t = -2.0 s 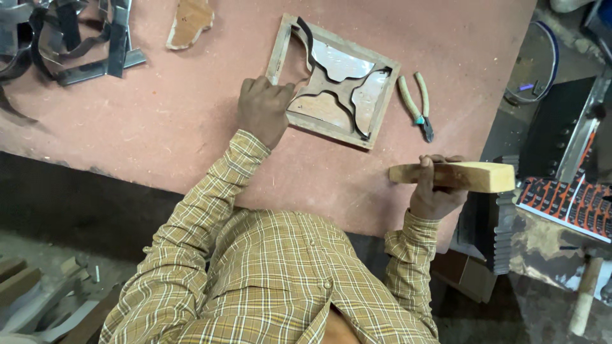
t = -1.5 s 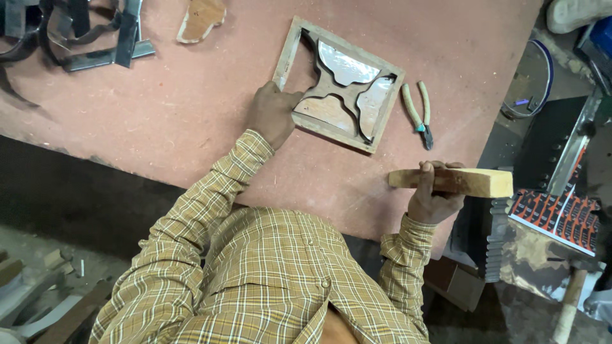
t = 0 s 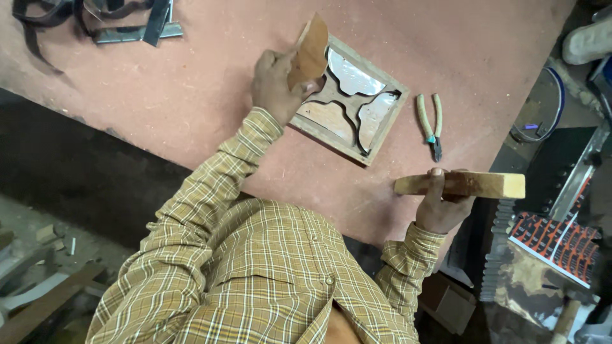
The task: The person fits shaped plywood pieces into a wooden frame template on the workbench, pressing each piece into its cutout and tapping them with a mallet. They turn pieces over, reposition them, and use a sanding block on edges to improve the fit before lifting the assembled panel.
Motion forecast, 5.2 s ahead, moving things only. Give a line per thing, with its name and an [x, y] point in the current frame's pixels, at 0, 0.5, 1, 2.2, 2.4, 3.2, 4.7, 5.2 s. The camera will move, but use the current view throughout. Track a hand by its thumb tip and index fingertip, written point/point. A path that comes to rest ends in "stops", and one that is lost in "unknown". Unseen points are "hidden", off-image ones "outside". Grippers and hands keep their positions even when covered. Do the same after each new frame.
shaped plywood piece: [310, 53] [315, 68] [314, 75] [309, 81] stops
long wooden block: [461, 184] [473, 153] [329, 2] [327, 56] [327, 64] [359, 93] [435, 130] [413, 135]
left hand: [309, 88]/[294, 56] [310, 101]/[299, 73] [307, 94]/[305, 86] [271, 125]/[269, 106] [266, 130]/[268, 109] [263, 128]/[269, 103] [268, 135]/[267, 106] [269, 128]/[271, 105]
right hand: [438, 171]/[453, 172] [451, 140]/[470, 129] [319, 13]/outside unknown

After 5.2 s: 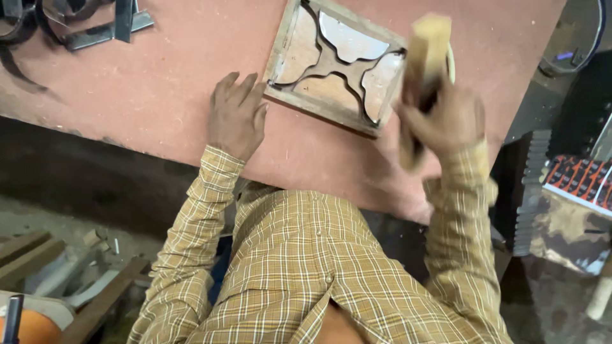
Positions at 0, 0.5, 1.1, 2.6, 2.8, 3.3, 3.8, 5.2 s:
wooden frame template with metal strips: [337, 65] [341, 71] [307, 96] [322, 95] [326, 103] [327, 103] [335, 92] [331, 87]
long wooden block: [423, 88] [448, 142] stops
left hand: [266, 107]/[264, 81] [301, 76]/[317, 64] [287, 92]/[299, 80] [293, 38]/[290, 33] [297, 49]/[298, 31] [284, 100]/[281, 75] [283, 90]/[277, 54] [284, 90]/[275, 56]
right hand: [399, 108]/[425, 94] [393, 122]/[400, 104] [353, 173]/[354, 165] [339, 174]/[366, 168] [342, 191]/[358, 183] [359, 147]/[372, 131] [365, 142]/[377, 126] [363, 137]/[377, 120]

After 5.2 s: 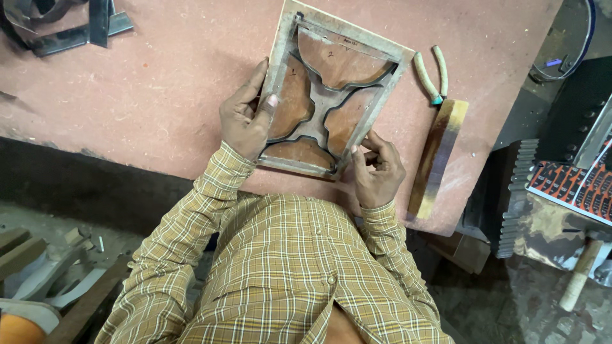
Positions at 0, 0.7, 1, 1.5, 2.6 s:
wooden frame template with metal strips: [323, 96] [307, 88] [304, 88] [343, 47] [341, 79]
left hand: [274, 97]/[264, 61] [258, 77]/[257, 36] [256, 75]/[252, 32] [223, 33]/outside [247, 108]/[267, 62]
right hand: [354, 145]/[368, 128] [346, 126]/[353, 108] [345, 128]/[352, 105] [368, 100]/[384, 98] [392, 88]/[405, 85]

